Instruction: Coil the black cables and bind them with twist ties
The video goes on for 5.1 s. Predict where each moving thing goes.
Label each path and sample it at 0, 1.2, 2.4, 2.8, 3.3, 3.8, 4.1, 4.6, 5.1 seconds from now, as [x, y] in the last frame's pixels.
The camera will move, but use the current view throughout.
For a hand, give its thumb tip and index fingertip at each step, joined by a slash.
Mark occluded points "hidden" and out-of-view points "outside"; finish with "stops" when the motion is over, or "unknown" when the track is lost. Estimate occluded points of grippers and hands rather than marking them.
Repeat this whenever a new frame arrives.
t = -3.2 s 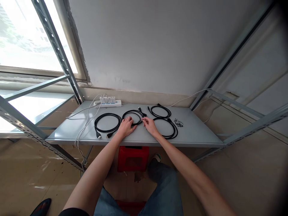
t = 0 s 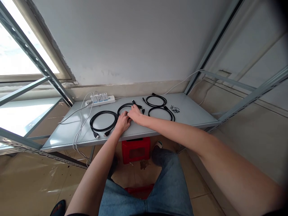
small coiled black cable: [128, 110] [127, 111] [128, 110] [128, 111] [128, 111] [131, 109] [134, 110] stops
black twist tie: hidden [136, 117] [140, 100] hidden hidden hidden hidden hidden hidden
left hand: [131, 118]/[131, 118] [132, 118]/[131, 119] [131, 118]/[131, 120] [131, 118]/[130, 120] [132, 118]/[130, 120] [140, 112]/[136, 115] [136, 111]/[138, 110] [131, 120]/[132, 120] [132, 119]/[133, 118]

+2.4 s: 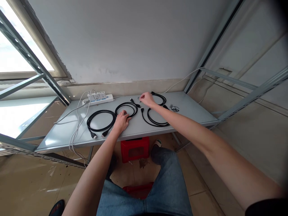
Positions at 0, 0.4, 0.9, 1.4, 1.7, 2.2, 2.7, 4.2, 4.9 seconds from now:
black twist tie: [140, 99] hidden hidden hidden hidden hidden hidden hidden [141, 114]
left hand: [130, 117]/[129, 119] [130, 118]/[129, 120] [131, 118]/[129, 120] [139, 112]/[135, 115] [135, 110]/[137, 109] [130, 119]/[131, 120] [131, 119]/[132, 118] [132, 117]/[131, 118] [134, 116]/[131, 121]
right hand: [142, 100]/[141, 100] [179, 103]/[177, 103] [190, 111]/[193, 108] [189, 111]/[192, 109] [189, 111]/[191, 110] [190, 112]/[190, 109] [169, 113]/[167, 108] [167, 113]/[165, 109] [142, 113]/[143, 113]

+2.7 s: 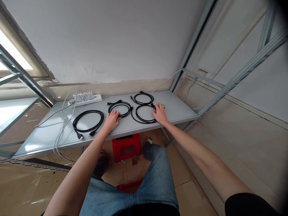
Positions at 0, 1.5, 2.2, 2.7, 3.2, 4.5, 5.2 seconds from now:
black twist tie: hidden hidden [129, 112] [127, 110] [142, 99] hidden hidden
left hand: [120, 117]/[120, 116] [120, 116]/[120, 116] [122, 114]/[120, 119] [123, 115]/[119, 119] [122, 115]/[119, 119] [124, 113]/[121, 115] [93, 115]/[92, 119]
right hand: [155, 109]/[154, 105] [154, 110]/[153, 106] [130, 111]/[131, 111] [128, 111]/[126, 114] [144, 99]/[142, 102] [171, 108]/[172, 106] [171, 108]/[172, 107]

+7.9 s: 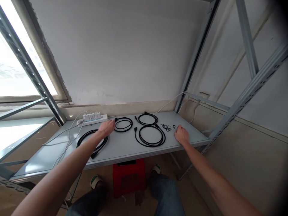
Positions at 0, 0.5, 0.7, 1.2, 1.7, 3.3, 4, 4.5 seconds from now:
small coiled black cable: [123, 124] [122, 127] [121, 129] [121, 130] [120, 131] [126, 131] [124, 129] [124, 132]
left hand: [114, 124]/[114, 124] [128, 133]/[127, 134] [127, 136]/[125, 136] [128, 137]/[125, 138] [127, 134]/[124, 139] unknown
right hand: [178, 130]/[178, 129] [177, 130]/[178, 129] [177, 130]/[178, 129] [156, 122]/[153, 118] [123, 125]/[124, 124] [129, 126]/[142, 128] [129, 130]/[139, 127] [128, 128]/[137, 131]

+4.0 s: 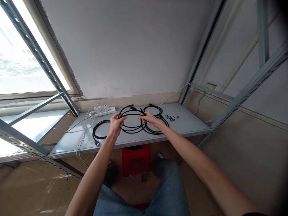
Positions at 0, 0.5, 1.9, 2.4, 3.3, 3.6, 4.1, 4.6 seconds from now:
bent black twist tie: [178, 117] [178, 117] [178, 117] [178, 117] [182, 114] [184, 113] [136, 119] [136, 122]
left hand: [128, 117]/[120, 117] [127, 119]/[122, 125] [128, 123]/[130, 118] [134, 128]/[133, 130] [133, 128]/[133, 129] stops
right hand: [136, 120]/[145, 117] [136, 118]/[143, 121] [139, 122]/[138, 123] [140, 113]/[142, 112] unknown

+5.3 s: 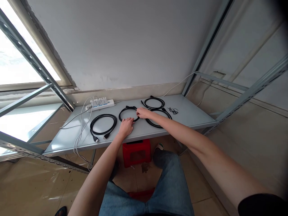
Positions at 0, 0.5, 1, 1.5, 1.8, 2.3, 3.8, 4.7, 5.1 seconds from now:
bent black twist tie: [138, 116] [139, 117] hidden hidden hidden hidden [138, 120] [136, 119] [134, 121]

